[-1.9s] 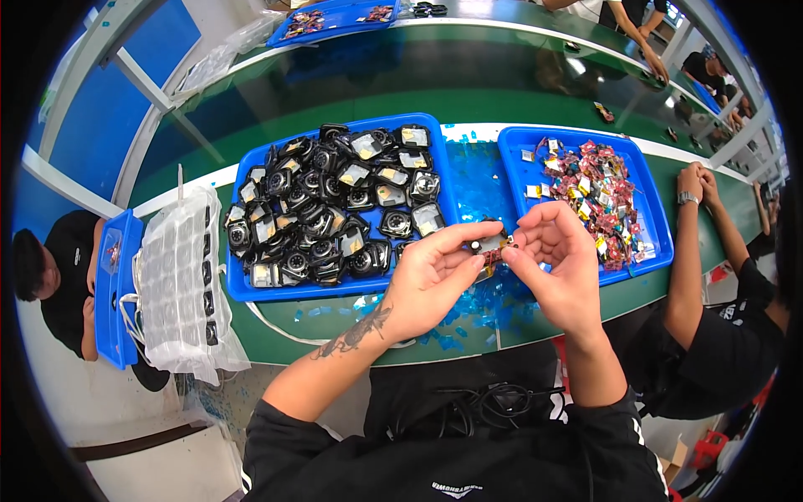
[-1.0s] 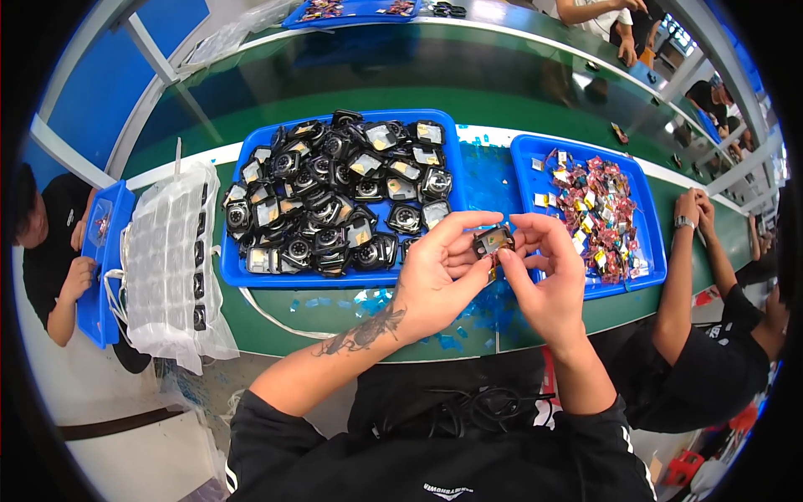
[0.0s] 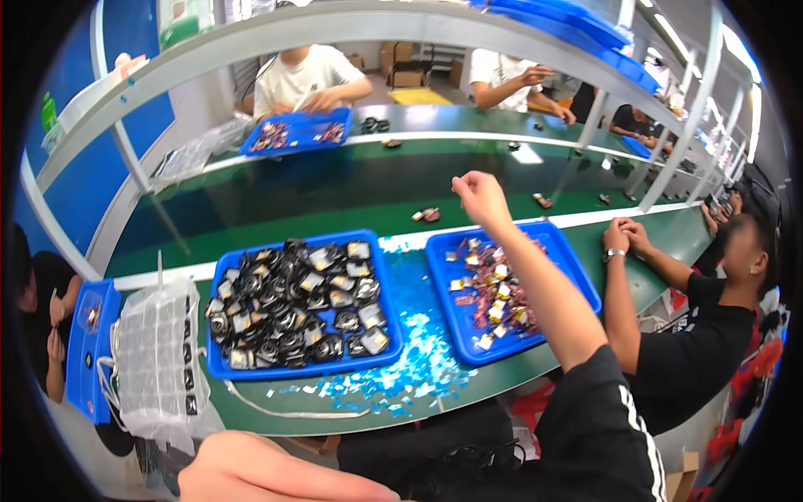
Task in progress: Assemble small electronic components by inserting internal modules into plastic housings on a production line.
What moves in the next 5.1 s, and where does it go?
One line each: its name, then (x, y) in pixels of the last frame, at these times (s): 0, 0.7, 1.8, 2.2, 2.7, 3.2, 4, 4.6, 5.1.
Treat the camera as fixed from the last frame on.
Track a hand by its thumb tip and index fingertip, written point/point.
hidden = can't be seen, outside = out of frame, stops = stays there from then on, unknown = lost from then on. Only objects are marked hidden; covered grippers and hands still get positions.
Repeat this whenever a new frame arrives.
right hand: (455, 185)/(458, 191) (507, 413)/(505, 419) (579, 256)/(589, 246) (562, 284)/(571, 274) (548, 304)/(557, 292) (530, 323)/(538, 309) (518, 384)/(523, 369) (433, 406)/(426, 391) (485, 401)/(481, 400)

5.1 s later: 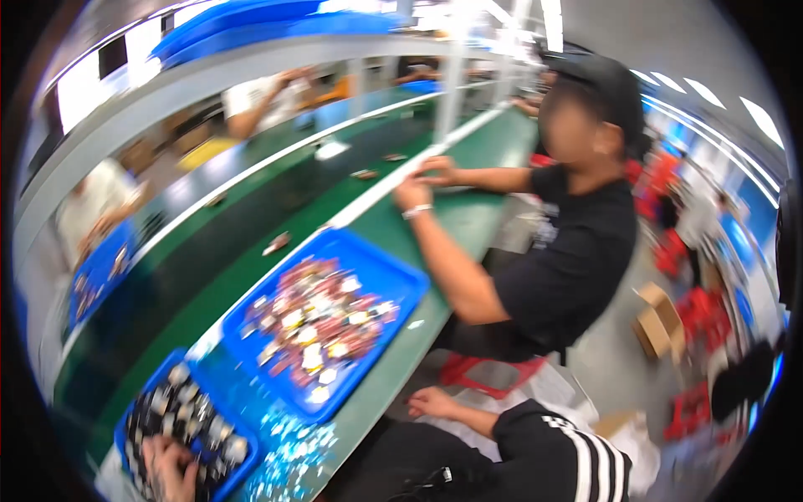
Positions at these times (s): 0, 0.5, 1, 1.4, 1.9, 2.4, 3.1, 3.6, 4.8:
black plastic housing: hidden (227, 399) (228, 391) (226, 391) (211, 389) (234, 415) (231, 407) (233, 393) (216, 384)
red circuit board with battery: hidden hidden hidden (311, 365) (309, 308) (275, 414) (258, 409) (261, 399) (235, 378)
left hand: (189, 461)/(181, 454) (209, 393)/(211, 375) (222, 392)/(221, 374) (225, 397)/(220, 370) (233, 399)/(233, 380) (275, 425)/(263, 411) (262, 417)/(254, 415) (265, 408)/(256, 405) (240, 385)/(239, 382)
right hand: (407, 404)/(404, 403) (416, 422)/(415, 414) (324, 369)/(317, 355) (320, 363)/(313, 355) (308, 310)/(308, 299) (257, 402)/(258, 402) (258, 403)/(261, 403) (258, 390)/(263, 388) (255, 369)/(243, 357)

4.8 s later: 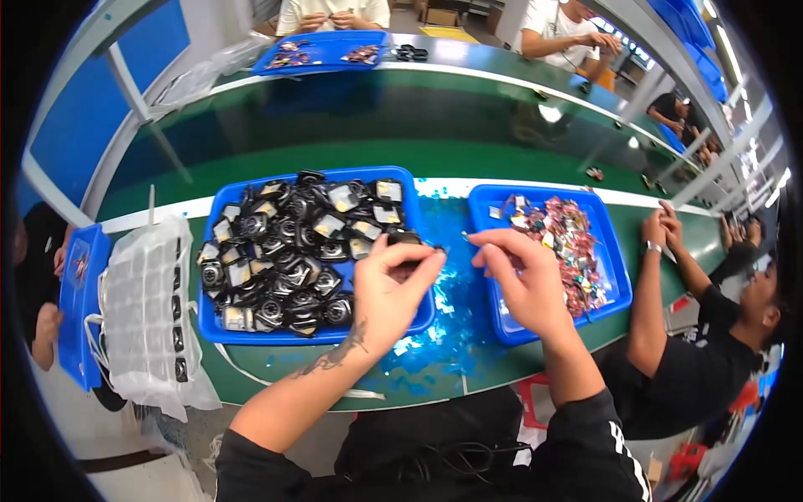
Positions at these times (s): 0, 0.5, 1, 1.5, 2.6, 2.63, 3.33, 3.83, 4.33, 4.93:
black plastic housing: (406, 241) (408, 251) (421, 262) (428, 259) (459, 252) (460, 253) (463, 260) (472, 259) (439, 258) (457, 280)
red circuit board with battery: (438, 251) (420, 279) (435, 276) (431, 288) (435, 288) (436, 290) (438, 297) (441, 297) (439, 291) (462, 296)
left hand: (440, 262)/(435, 257) (404, 267)/(409, 226) (431, 279)/(436, 237) (432, 281)/(436, 236) (429, 290)/(430, 245) (429, 290)/(430, 245) (428, 286)/(430, 245) (430, 287)/(428, 251) (421, 269)/(420, 232) (446, 304)/(454, 283)
right hand: (477, 259)/(471, 239) (455, 264)/(450, 254) (450, 268)/(450, 259) (447, 270)/(448, 263) (446, 279)/(450, 275) (447, 278)/(452, 274) (457, 280)/(471, 263) (451, 283)/(459, 277) (452, 314)/(455, 281) (479, 289)/(475, 286)

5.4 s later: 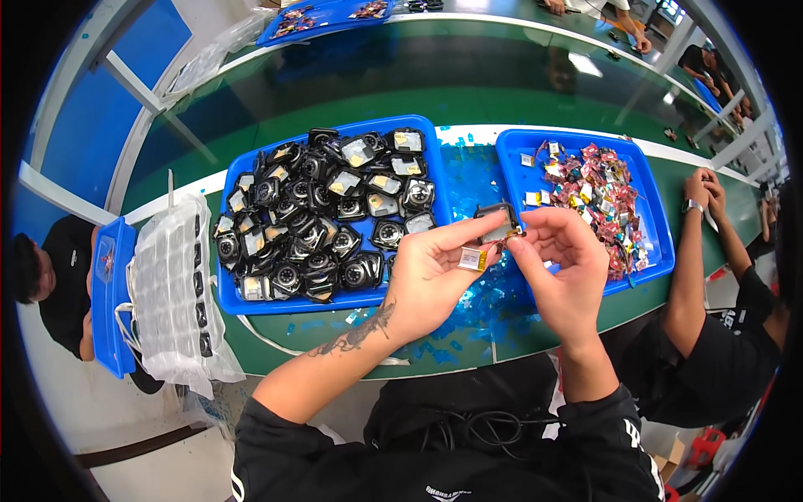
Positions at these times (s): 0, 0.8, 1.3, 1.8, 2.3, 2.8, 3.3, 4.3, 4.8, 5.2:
black plastic housing: (497, 222) (476, 173) (517, 134) (564, 89) stops
red circuit board with battery: (493, 248) (505, 195) (457, 93) (552, 86) stops
black plastic housing: (418, 195) (418, 195) (418, 195) (419, 196) (430, 208) (433, 217) (450, 219) (458, 229) (433, 208) (479, 223)
red circuit board with battery: hidden hidden hidden hidden hidden (601, 169) (599, 203) (494, 247) (467, 215) (503, 244)
left hand: (496, 257)/(501, 215) (490, 247)/(447, 174) (520, 303)/(551, 288) (386, 193)/(370, 167) (423, 198)/(434, 189) (442, 213)/(437, 187) (480, 253)/(481, 227) (486, 265)/(484, 250) (468, 230)/(467, 225) (489, 246)/(493, 237)
right hand: (511, 243)/(519, 225) (501, 172)/(500, 123) (467, 120)/(468, 98) (425, 203)/(439, 180) (553, 200)/(564, 188) (606, 176)/(617, 176) (599, 195)/(601, 197) (500, 247)/(505, 239) (502, 241)/(505, 230) (507, 236)/(502, 225)

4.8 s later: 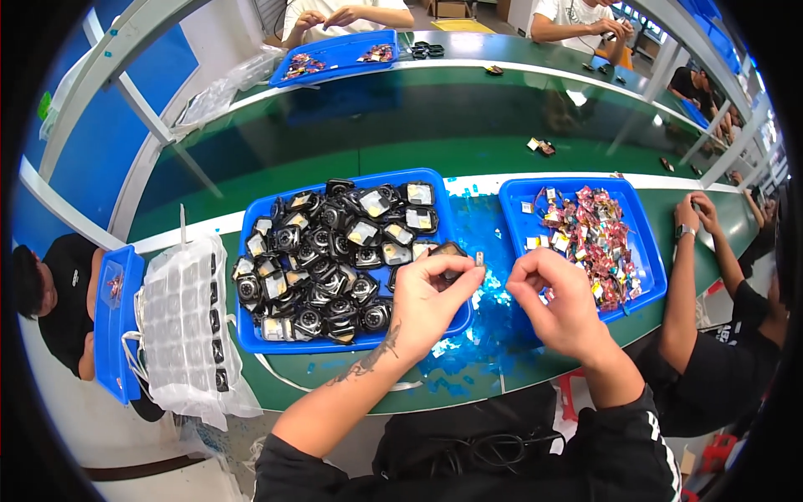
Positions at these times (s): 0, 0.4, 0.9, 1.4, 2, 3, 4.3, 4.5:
black plastic housing: (448, 257) (493, 271) (492, 253) (493, 259) (494, 252) (501, 279) (495, 263) (482, 252)
red circuit board with battery: (479, 264) (517, 291) (494, 276) (493, 289) (510, 286) (514, 296) (491, 275) (474, 264)
left hand: (480, 277)/(479, 272) (500, 291)/(504, 283) (488, 276)/(486, 235) (488, 285)/(494, 238) (479, 269)/(474, 219) (499, 309)/(506, 291) (489, 283)/(478, 233) (487, 275)/(459, 222)
right hand: (512, 286)/(514, 276) (516, 282)/(512, 273) (508, 274)/(502, 258) (505, 270)/(506, 265) (521, 267)/(532, 256) (527, 298)/(522, 287) (502, 280)/(519, 247) (500, 267)/(505, 228)

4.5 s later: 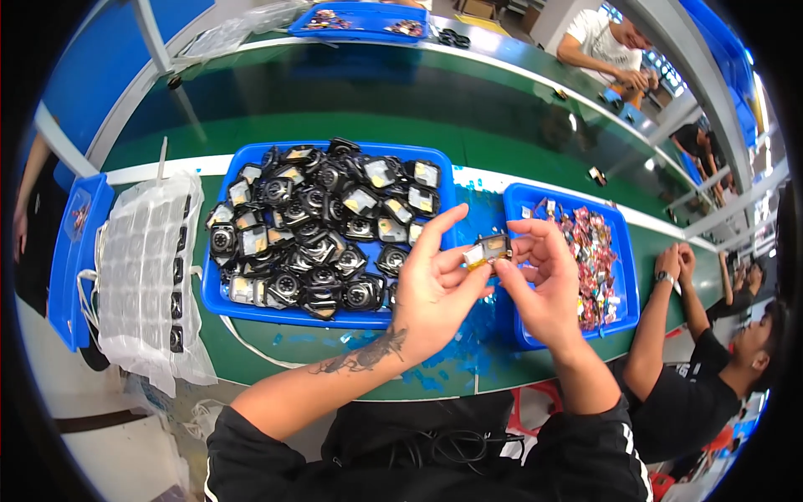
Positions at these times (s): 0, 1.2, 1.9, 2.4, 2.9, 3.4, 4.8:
black plastic housing: (494, 246) (547, 158) stops
red circuit board with battery: (486, 256) (542, 154) stops
black plastic housing: (425, 174) (425, 174) (450, 241) (474, 261) (464, 267) (472, 277) (502, 261)
red circuit board with battery: hidden hidden (585, 232) (487, 291) (495, 289) (506, 298) (492, 284)
left hand: (485, 270)/(464, 211) (410, 217)/(374, 179) (461, 238)/(455, 206) (501, 299)/(495, 287) (490, 287)/(487, 282) (496, 292)/(502, 284) (485, 283)/(497, 243)
right hand: (497, 265)/(509, 227) (422, 188)/(427, 169) (586, 240)/(586, 230) (513, 281)/(519, 275) (508, 286)/(517, 283) (515, 286)/(513, 270) (500, 279)/(505, 273)

